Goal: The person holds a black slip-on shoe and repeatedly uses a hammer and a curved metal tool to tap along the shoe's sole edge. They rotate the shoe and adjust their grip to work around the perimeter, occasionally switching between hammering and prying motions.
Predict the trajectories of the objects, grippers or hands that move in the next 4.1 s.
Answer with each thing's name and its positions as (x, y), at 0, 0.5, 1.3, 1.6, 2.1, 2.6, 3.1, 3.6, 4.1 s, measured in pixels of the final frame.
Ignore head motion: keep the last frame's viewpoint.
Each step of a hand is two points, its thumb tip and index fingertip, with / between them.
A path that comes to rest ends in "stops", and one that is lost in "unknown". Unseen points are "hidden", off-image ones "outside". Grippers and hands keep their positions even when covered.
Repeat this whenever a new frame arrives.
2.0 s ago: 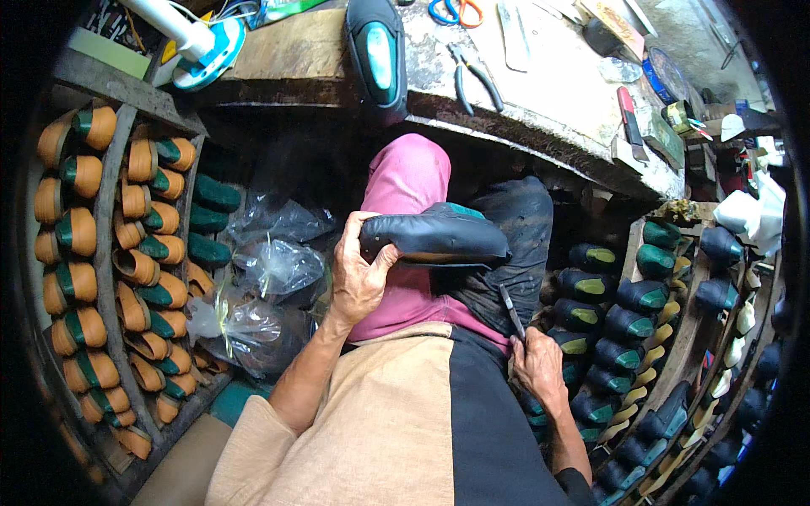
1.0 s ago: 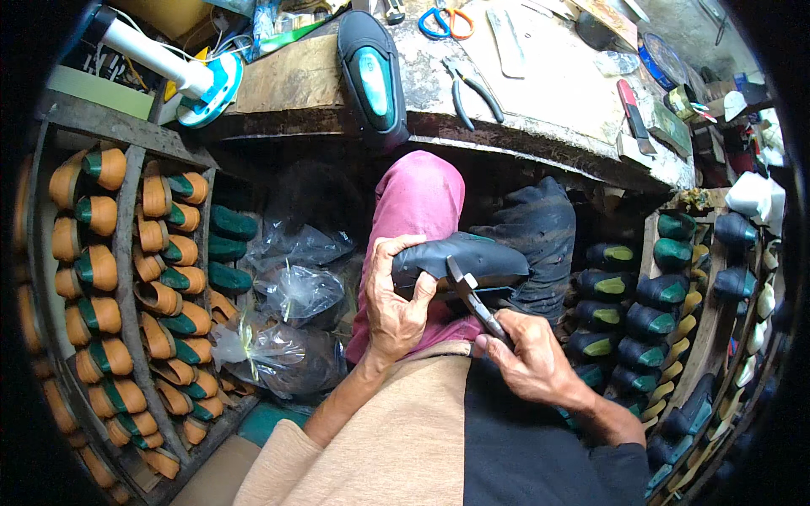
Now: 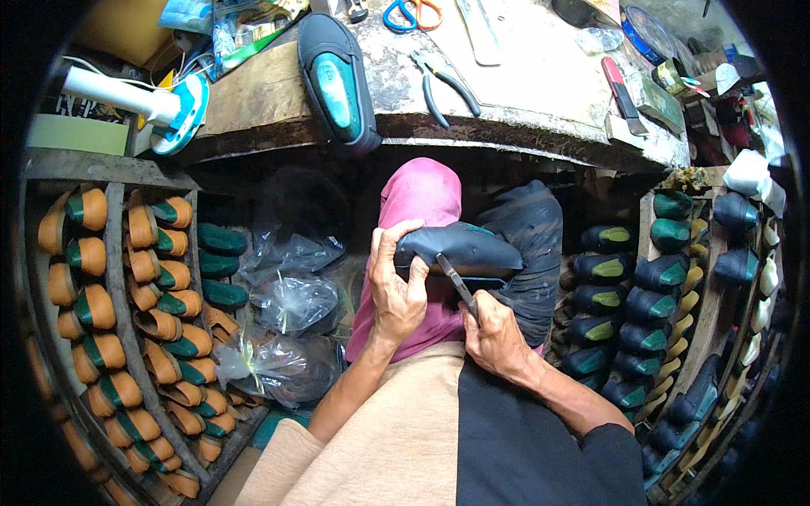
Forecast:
black slip-on shoe on a green last: (458, 252) (458, 255) (458, 243) (463, 248) (475, 257) (466, 260) (463, 257) (465, 257) (470, 259)
left hand: (427, 252)/(422, 224) (424, 250)/(427, 228) (408, 221)/(413, 202) (413, 233)/(417, 212) (433, 255)/(434, 232) (437, 264)/(425, 234) (430, 259)/(400, 223) (432, 257)/(432, 232) (435, 258)/(440, 231)
right hand: (468, 311)/(475, 311) (470, 310)/(484, 312) (467, 318)/(451, 325) (441, 321)/(418, 311) (449, 320)/(427, 326) (450, 320)/(456, 340) (441, 312)/(451, 325) (442, 306)/(449, 322) (452, 308)/(458, 321)

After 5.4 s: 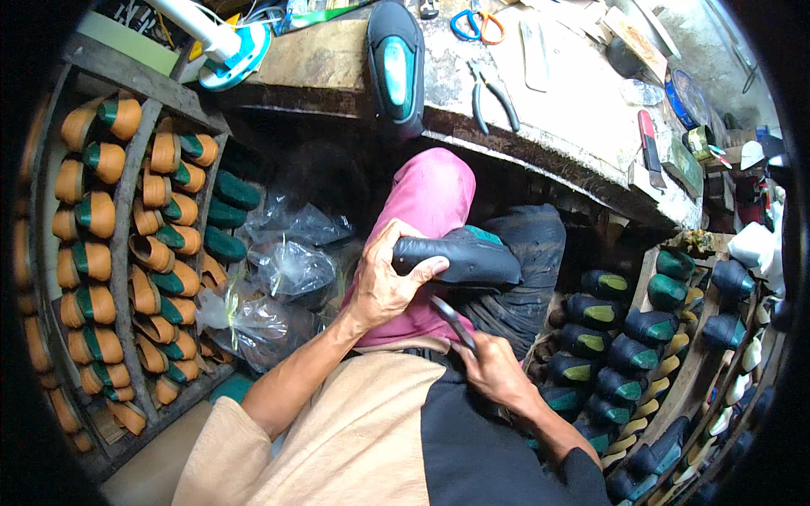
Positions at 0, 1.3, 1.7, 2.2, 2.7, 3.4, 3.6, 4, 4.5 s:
black slip-on shoe on a green last: (457, 259) (454, 256) (457, 245) (455, 240) (448, 237) (459, 243) (456, 239) (452, 240) (444, 261)
metal lasting pincers: (454, 324) (610, 131) (583, 116) (464, 175) (440, 183) (444, 225) (474, 242) (460, 236) (494, 349)
left hand: (444, 264)/(422, 247) (438, 239)/(417, 229) (437, 227)/(416, 221) (444, 230)/(422, 221) (441, 231)/(418, 218) (443, 230)/(421, 219) (440, 234)/(417, 220) (434, 234)/(416, 219) (430, 298)/(421, 257)
right hand: (462, 350)/(471, 352) (585, 159)/(590, 162) (577, 133)/(578, 123) (458, 214)/(467, 224) (438, 221)/(450, 227) (438, 264)/(450, 263) (450, 272)/(456, 258) (447, 266)/(457, 267) (476, 370)/(495, 368)

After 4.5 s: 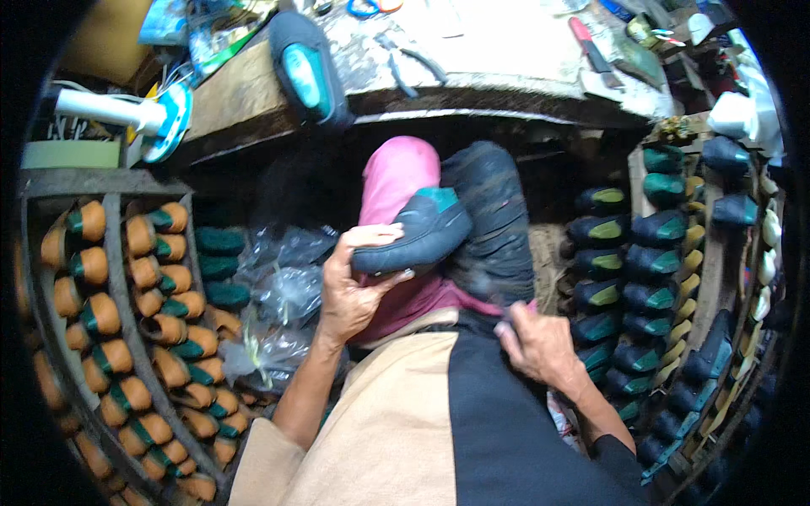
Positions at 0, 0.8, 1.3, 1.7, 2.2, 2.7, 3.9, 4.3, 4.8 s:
black slip-on shoe on a green last: (415, 235) (401, 211) (410, 218) (406, 219) (411, 218) (405, 214) (409, 220) (456, 230) (455, 227)
wooden-handled cobbler's hammer: hidden hidden (568, 214) (507, 219) (520, 227) (499, 218) (483, 234) (602, 267) (571, 239)
left hand: (416, 276)/(390, 240) (393, 237)/(368, 201) (401, 248)/(376, 209) (402, 261)/(372, 224) (408, 257)/(380, 218) (410, 247)/(379, 213) (411, 255)/(382, 214) (477, 271)/(467, 225) (476, 263)/(464, 218)
right hand: (493, 330)/(513, 321) (514, 150)/(519, 161) (573, 229)/(546, 256) (498, 236)/(497, 246) (494, 233)/(487, 225) (481, 230)/(491, 222) (485, 254)/(483, 254) (565, 274)/(552, 255) (551, 247)/(542, 240)

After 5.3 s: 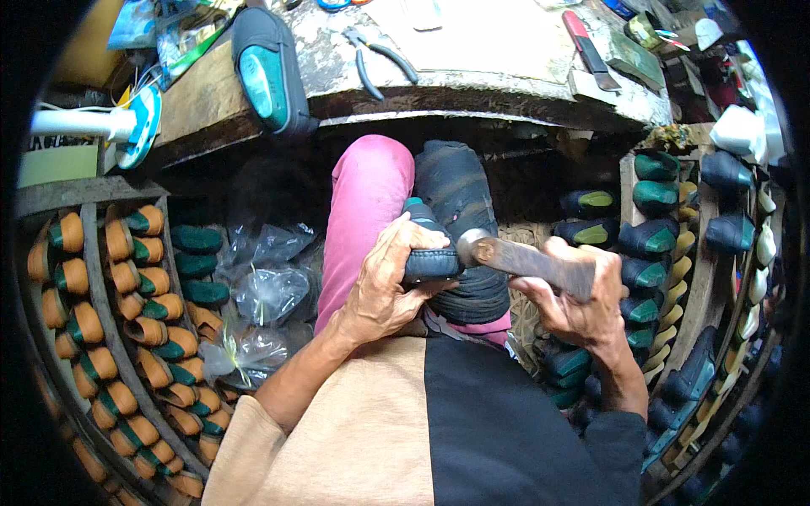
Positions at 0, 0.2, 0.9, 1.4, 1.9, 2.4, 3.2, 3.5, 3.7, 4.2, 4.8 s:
black slip-on shoe on a green last: (428, 245) (434, 245) (412, 240) (421, 257) (374, 241) (480, 215) (419, 227) (422, 228) (417, 226) (426, 227) (439, 229)
wooden-handled cobbler's hammer: (542, 271) (571, 270) (498, 183) (460, 215) (506, 249) (580, 227) (629, 164) (646, 115) (642, 115) (641, 135) (641, 135)
left hand: (452, 281)/(441, 242) (456, 286)/(445, 244) (431, 275)/(420, 233) (432, 283)/(423, 241) (376, 276)/(357, 231) (499, 230)/(480, 190) (439, 180)/(421, 148) (440, 193)/(419, 153) (433, 192)/(408, 152) (434, 201)/(409, 150) (472, 222)/(429, 161)
right hand: (520, 284)/(530, 275) (526, 288)/(521, 275) (486, 201)/(507, 207) (462, 222)/(503, 249) (474, 275)/(464, 258) (579, 229)/(555, 249) (621, 174)/(620, 178) (638, 128)/(649, 100) (633, 126)/(645, 101) (581, 56)/(603, 54) (465, 342)/(484, 328)

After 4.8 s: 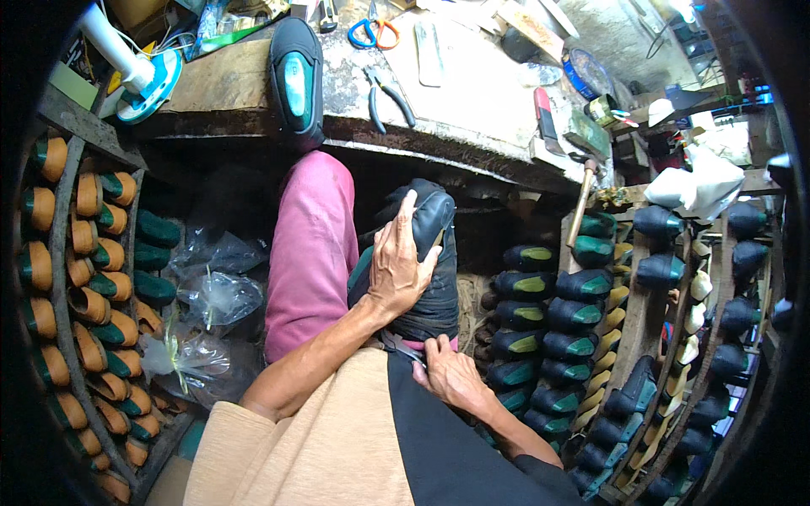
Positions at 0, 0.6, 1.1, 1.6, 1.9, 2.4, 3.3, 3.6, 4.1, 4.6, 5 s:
black slip-on shoe on a green last: (408, 253) (401, 251) (408, 245) (409, 239) (414, 245) (414, 252) (389, 257) (391, 256) (399, 249) (404, 260) (399, 259)
metal lasting pincers: (408, 350) (471, 313) (445, 245) (432, 233) (427, 258) (429, 289) (494, 91) (486, 69) (462, 108) (416, 162) (414, 165)
left hand: (435, 251)/(410, 193) (422, 243)/(399, 206) (422, 250)/(404, 205) (420, 256)/(407, 205) (428, 263)/(411, 208) (448, 245)/(443, 213) (422, 218)/(419, 212) (422, 218)/(421, 213) (430, 216)/(422, 212) stops
right hand: (416, 364)/(433, 352) (472, 334)/(494, 344) (466, 268)/(491, 277) (460, 265)/(495, 272) (442, 282)/(451, 315) (438, 300)/(428, 325) (489, 118)/(499, 120) (487, 89)/(492, 87) (460, 140)/(465, 150) (424, 208)/(437, 213) (423, 207)/(435, 215)

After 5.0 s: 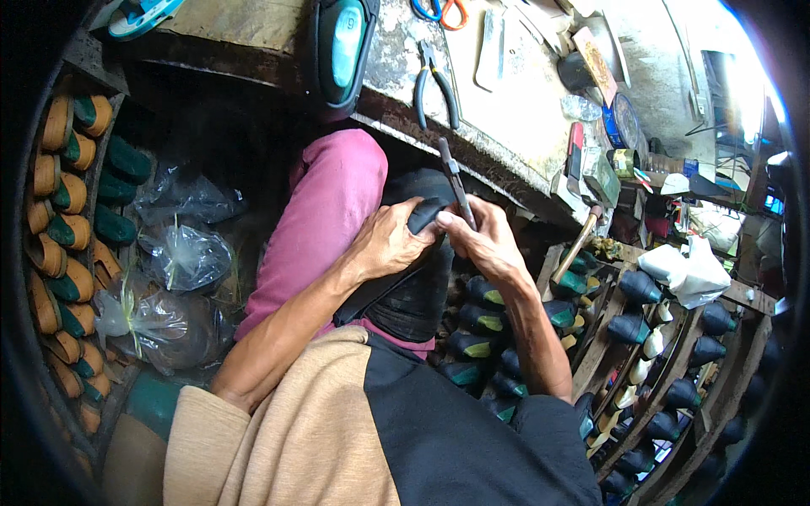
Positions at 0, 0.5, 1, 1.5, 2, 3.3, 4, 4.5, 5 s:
black slip-on shoe on a green last: (396, 262) (391, 265) (390, 260) (416, 248) (393, 236) (384, 236) (356, 236) (352, 254) (403, 271)
metal lasting pincers: (457, 185) (478, 251) (488, 248) (405, 364) stops
wooden-handled cobbler's hammer: (577, 243) (577, 243) (577, 243) (577, 243) (581, 227) (530, 284) (589, 305) (425, 305) (500, 335)
left hand: (439, 230)/(430, 214) (439, 233)/(436, 226) (432, 243)/(428, 217) (444, 250)/(442, 205) (431, 285)/(435, 231) (413, 269)/(426, 225) (331, 264)/(333, 212) (332, 292)/(336, 248) (389, 309)/(413, 273)
right hand: (439, 219)/(447, 228) (447, 284)/(472, 232) (442, 282)/(475, 238) (408, 370)/(413, 364) (571, 228)/(583, 228) (516, 282)/(514, 289) (584, 328)/(523, 318) (417, 317)/(404, 305) (486, 331)/(456, 321)

